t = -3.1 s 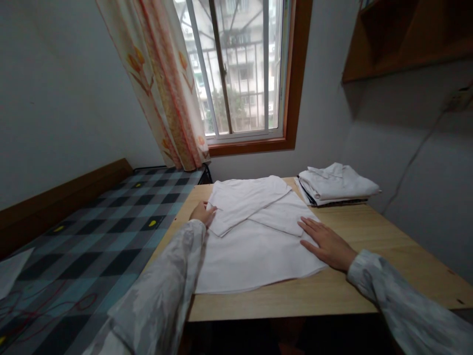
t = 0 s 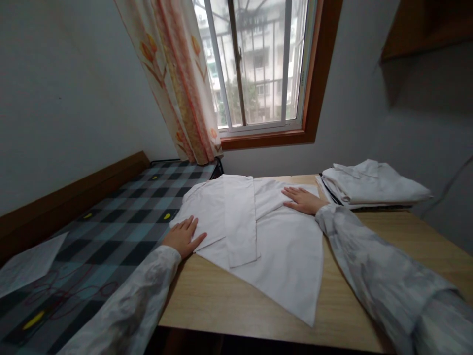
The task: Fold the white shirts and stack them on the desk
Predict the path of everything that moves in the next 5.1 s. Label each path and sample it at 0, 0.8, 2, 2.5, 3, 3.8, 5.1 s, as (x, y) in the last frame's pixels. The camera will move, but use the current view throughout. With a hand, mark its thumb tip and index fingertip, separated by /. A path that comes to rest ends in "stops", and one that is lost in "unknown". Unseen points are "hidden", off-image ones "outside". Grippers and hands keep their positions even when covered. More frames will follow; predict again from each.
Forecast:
white long-sleeved shirt: (253, 225) (263, 220) (260, 215) (259, 213) (263, 210) (261, 205) (260, 202)
left hand: (203, 235)/(198, 222) (229, 244)/(229, 225) (227, 257)/(229, 232) (202, 244)/(206, 241) (202, 225)/(198, 229) (206, 207)/(202, 209) (267, 229)/(265, 209)
right hand: (284, 203)/(281, 191) (304, 216)/(294, 201) (320, 232)/(309, 218) (342, 253)/(328, 247) (349, 221)/(348, 228) (331, 205)/(333, 208) (282, 230)/(274, 211)

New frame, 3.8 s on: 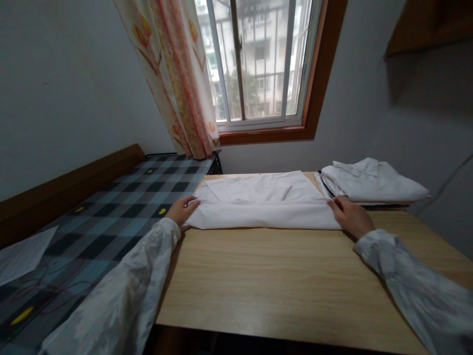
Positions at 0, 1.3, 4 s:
white long-sleeved shirt: (259, 202) (258, 199) (256, 213)
left hand: (202, 203)/(198, 205) (264, 226)/(263, 206) (214, 189)/(211, 189)
right hand: (329, 203)/(331, 206) (279, 228)/(272, 208) (305, 179)/(302, 180)

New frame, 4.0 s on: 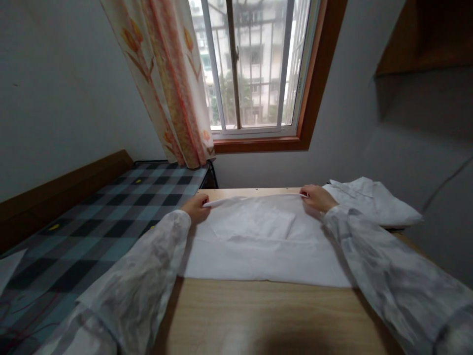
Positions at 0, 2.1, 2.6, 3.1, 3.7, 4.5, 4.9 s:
white long-sleeved shirt: (257, 240) (264, 258) (262, 261) (261, 257) (261, 257) (260, 238) (262, 240)
left hand: (210, 208)/(207, 207) (192, 263)/(179, 263) (190, 265)/(178, 262) (203, 266)/(213, 247) (229, 260)/(232, 234) (225, 219)/(224, 221) (221, 229)/(221, 230)
right hand: (304, 198)/(301, 198) (326, 247)/(327, 249) (329, 251)/(332, 250) (328, 254)/(323, 238) (303, 254)/(298, 229) (308, 222)/(307, 222) (315, 229)/(311, 228)

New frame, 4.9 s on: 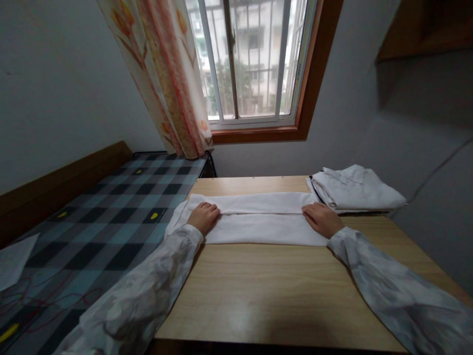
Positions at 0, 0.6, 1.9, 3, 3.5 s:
left hand: (218, 215)/(218, 216) (238, 208)/(239, 202) (232, 210)/(224, 200) (226, 201)/(224, 192) (269, 222)/(265, 205)
right hand: (306, 213)/(302, 213) (293, 212)/(292, 206) (291, 214)/(297, 201) (287, 206)/(293, 196) (287, 206)/(294, 196)

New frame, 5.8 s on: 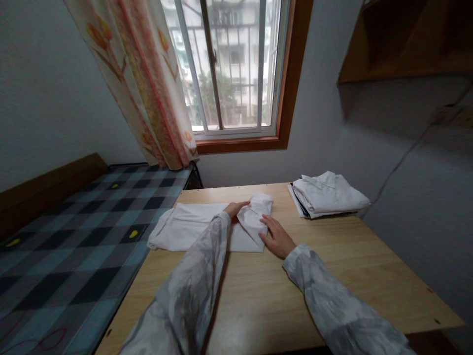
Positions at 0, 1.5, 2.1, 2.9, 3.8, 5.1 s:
white long-sleeved shirt: (222, 225) (211, 228) (224, 229) (235, 226) (242, 225) (243, 220)
left hand: (253, 201)/(248, 208) (222, 219)/(218, 225) (228, 234)/(224, 228) (228, 224)/(225, 230) (228, 220)/(228, 217) (242, 254)/(241, 229)
right hand: (261, 233)/(259, 220) (241, 208)/(246, 209) (262, 213)/(266, 214) (271, 220)/(277, 223) (282, 231)/(290, 235) (265, 233)/(259, 218)

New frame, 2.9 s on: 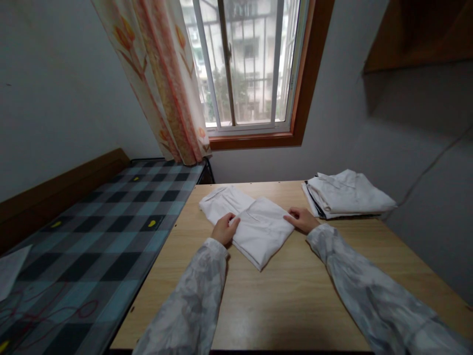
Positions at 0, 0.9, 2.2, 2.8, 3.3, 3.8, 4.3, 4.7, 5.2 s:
white long-sleeved shirt: (248, 221) (255, 219) (255, 215) (255, 218) (255, 219) (255, 210) (252, 214) stops
left hand: (240, 219)/(237, 224) (240, 214)/(239, 212) (253, 248)/(252, 224) (234, 254)/(244, 240) (237, 255)/(240, 234) (232, 219)/(236, 220) (230, 214)/(230, 221) (229, 216)/(227, 225) (231, 214)/(226, 213)
right hand: (284, 217)/(289, 221) (295, 229)/(303, 234) (277, 230)/(270, 214) (291, 254)/(275, 226) (280, 232)/(270, 226) (278, 213)/(275, 220) unknown

